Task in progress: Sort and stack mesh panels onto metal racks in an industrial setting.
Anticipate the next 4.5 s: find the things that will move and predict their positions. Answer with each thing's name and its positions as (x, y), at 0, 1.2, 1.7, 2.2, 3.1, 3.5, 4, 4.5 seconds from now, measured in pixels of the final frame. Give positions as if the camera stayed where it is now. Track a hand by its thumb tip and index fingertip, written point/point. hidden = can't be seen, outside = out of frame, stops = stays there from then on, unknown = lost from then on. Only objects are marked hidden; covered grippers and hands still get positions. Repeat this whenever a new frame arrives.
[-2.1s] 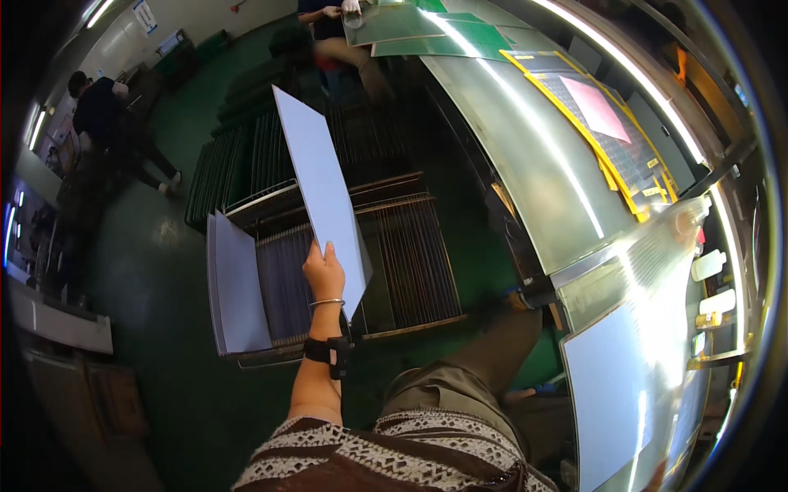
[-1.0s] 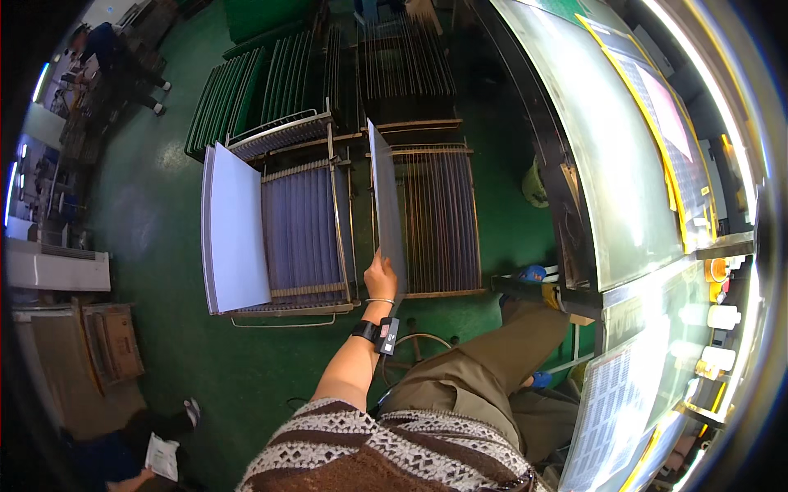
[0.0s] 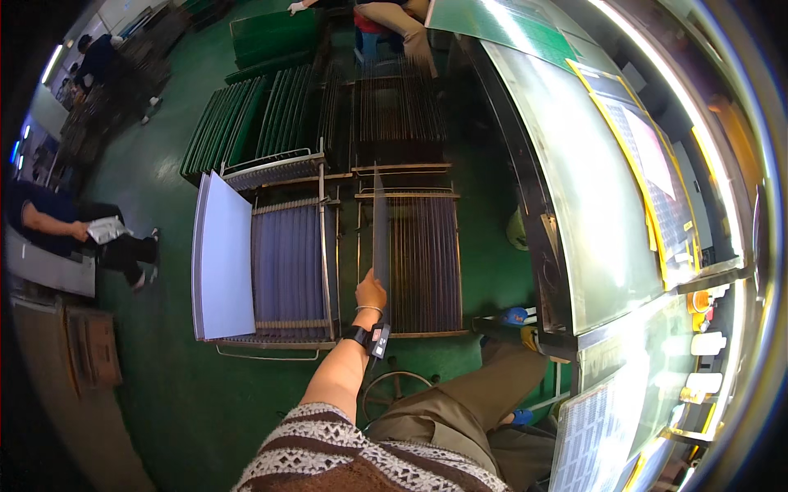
clear film with fine grey pattern: (603, 428) (589, 459) (588, 457) (587, 458) (590, 450) (591, 448) (588, 455) (579, 447)
left hand: (377, 281)/(373, 264) (563, 392)/(563, 390) (556, 385)/(558, 381) (560, 386)/(562, 383) (555, 396)/(565, 391) (556, 399)/(569, 389) (545, 393)/(564, 375) (612, 381)/(630, 357)
right hand: outside outside outside outside outside outside outside outside/(602, 488)

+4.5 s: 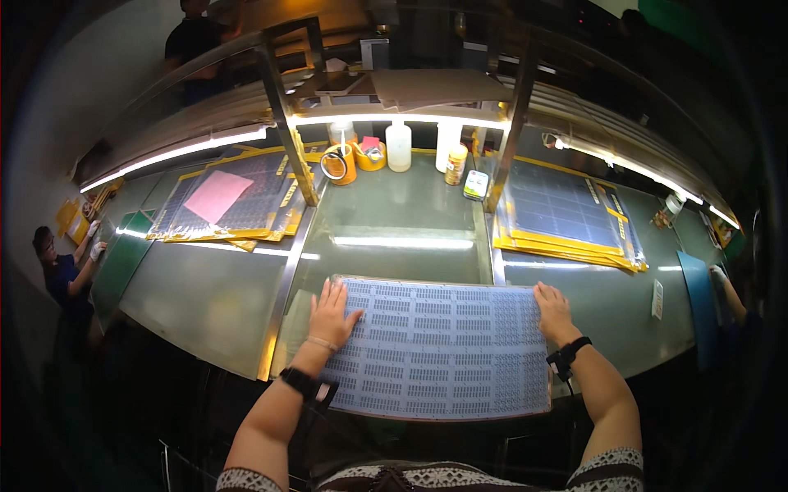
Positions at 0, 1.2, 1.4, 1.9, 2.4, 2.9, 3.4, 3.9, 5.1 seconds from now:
pale blue copper-edged panel: (437, 349) (423, 365) (420, 362) (356, 20) hidden hidden hidden hidden hidden
clear film with fine grey pattern: (437, 348) (421, 367) (416, 365) (347, 19) hidden hidden hidden hidden hidden
pale blue copper-edged panel: outside outside outside outside outside outside outside (119, 479) (384, 348)
left hand: (359, 313)/(343, 287) (312, 401)/(285, 383) (298, 388)/(300, 389) (247, 326)/(268, 309) (226, 484)/(227, 484) outside outside unknown
right hand: (545, 312)/(537, 289) (529, 422)/(520, 415) (532, 422)/(521, 408) (521, 118)/(517, 108) (218, 68)/(206, 68) (234, 330)/(242, 329) (274, 349)/(278, 344) (247, 417)/(248, 413) (429, 384)/(419, 385)

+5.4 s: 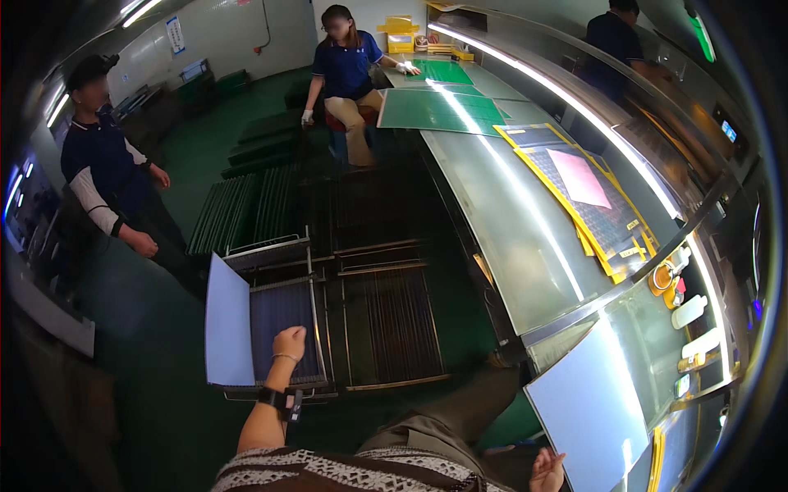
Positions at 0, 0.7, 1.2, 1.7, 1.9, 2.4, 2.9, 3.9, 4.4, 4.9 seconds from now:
pale blue copper-edged panel: hidden (664, 147) (670, 163) (525, 234) (506, 264) (496, 267) (549, 227) (519, 266) (512, 260) (503, 258)
clear film with black bar pattern: hidden (664, 148) (671, 163) (524, 235) (505, 264) (493, 268) hidden hidden hidden hidden
clear film with fine grey pattern: hidden hidden hidden hidden hidden hidden (555, 227) (519, 265) (597, 187) (624, 323)
left hand: (310, 327)/(308, 326) (512, 305)/(510, 278) unknown
right hand: (565, 457)/(550, 451) (707, 214)/(707, 213) (673, 186)/(674, 176) (591, 303)/(576, 281) (550, 330)/(538, 312) (463, 370)/(468, 343) (585, 291)/(583, 288) (499, 344)/(502, 344) (684, 205)/(675, 204) unknown

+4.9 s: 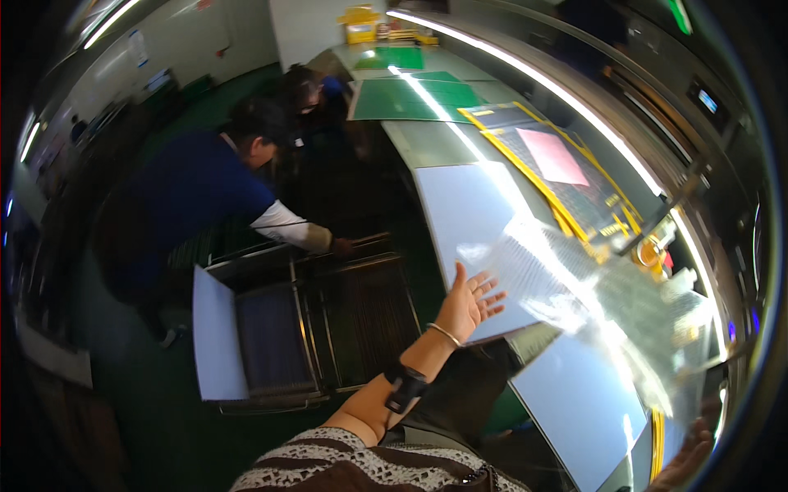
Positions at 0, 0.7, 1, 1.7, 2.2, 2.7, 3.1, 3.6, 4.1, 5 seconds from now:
pale blue copper-edged panel: (581, 406) (581, 406) (581, 406) (581, 406) (581, 406) (581, 406) (581, 406) (581, 406) (568, 416) (581, 414)
clear film with fine grey pattern: (603, 307) (580, 410) (585, 412) (581, 407) (580, 397) (577, 404) (578, 402) (570, 405) (565, 415) (577, 412)
left hand: (458, 265)/(490, 271) (494, 368)/(490, 369) (508, 371)/(510, 368) (509, 372)/(514, 365) (503, 376)/(510, 365) (494, 375)/(495, 355) (516, 376)/(536, 349) (570, 330)/(574, 305) (561, 337)/(562, 305) (571, 302)/(557, 317)
right hand: (701, 441)/(701, 426) outside outside outside outside (611, 457)/(620, 441) (624, 434)/(631, 421) (621, 444)/(631, 428) outside (622, 490)/(623, 483)

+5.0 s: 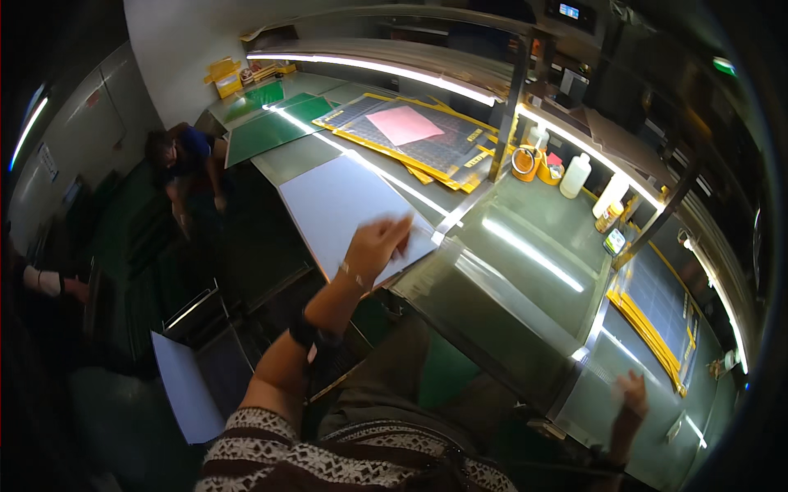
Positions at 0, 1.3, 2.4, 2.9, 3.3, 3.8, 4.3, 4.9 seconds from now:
pale blue copper-edged panel: (492, 332) (497, 312) stops
pale blue copper-edged panel: (345, 209) (409, 155) (347, 228) (330, 228) (217, 301) (259, 331) (276, 341) (280, 331)
clear film with black bar pattern: hidden hidden (318, 222) (303, 198) (420, 261) (514, 310) (528, 302) (535, 305)
left hand: (401, 225)/(401, 246) (350, 251)/(360, 241) (318, 257)/(339, 254) (300, 272)/(302, 269) (206, 325)/(203, 322) (275, 366)/(268, 362) (289, 376)/(283, 371) (288, 364)/(282, 357)
right hand: (629, 391)/(626, 384) (517, 211)/(508, 199) (368, 247)/(365, 250) (391, 235)/(377, 228) unknown

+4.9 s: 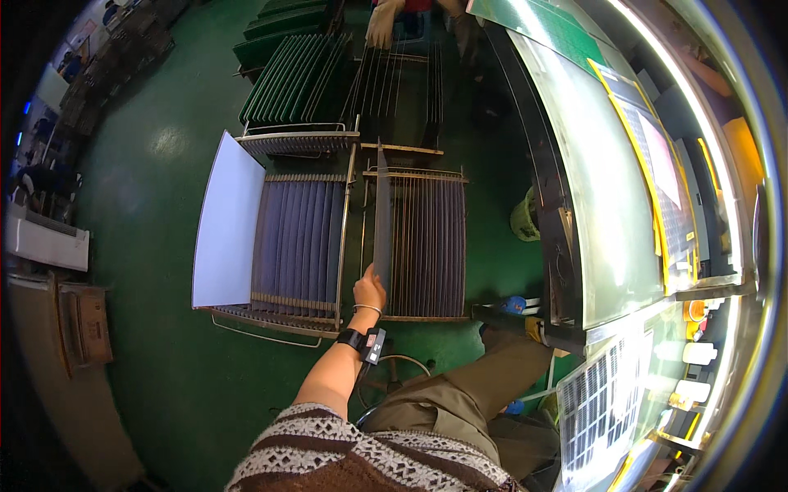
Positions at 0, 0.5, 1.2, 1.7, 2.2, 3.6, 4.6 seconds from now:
clear film with black bar pattern: (606, 412) (602, 414) (588, 412) (601, 417) (595, 434) (599, 419) (587, 415)
left hand: (376, 276)/(374, 263) (376, 279)/(374, 265) (455, 275)/(437, 253) (554, 360)/(557, 357) (578, 345)/(582, 336) (563, 350)/(574, 342) (612, 350)/(629, 329)
right hand: (565, 473)/(570, 467) (566, 472)/(570, 465) outside outside outside outside (594, 466)/(606, 459)

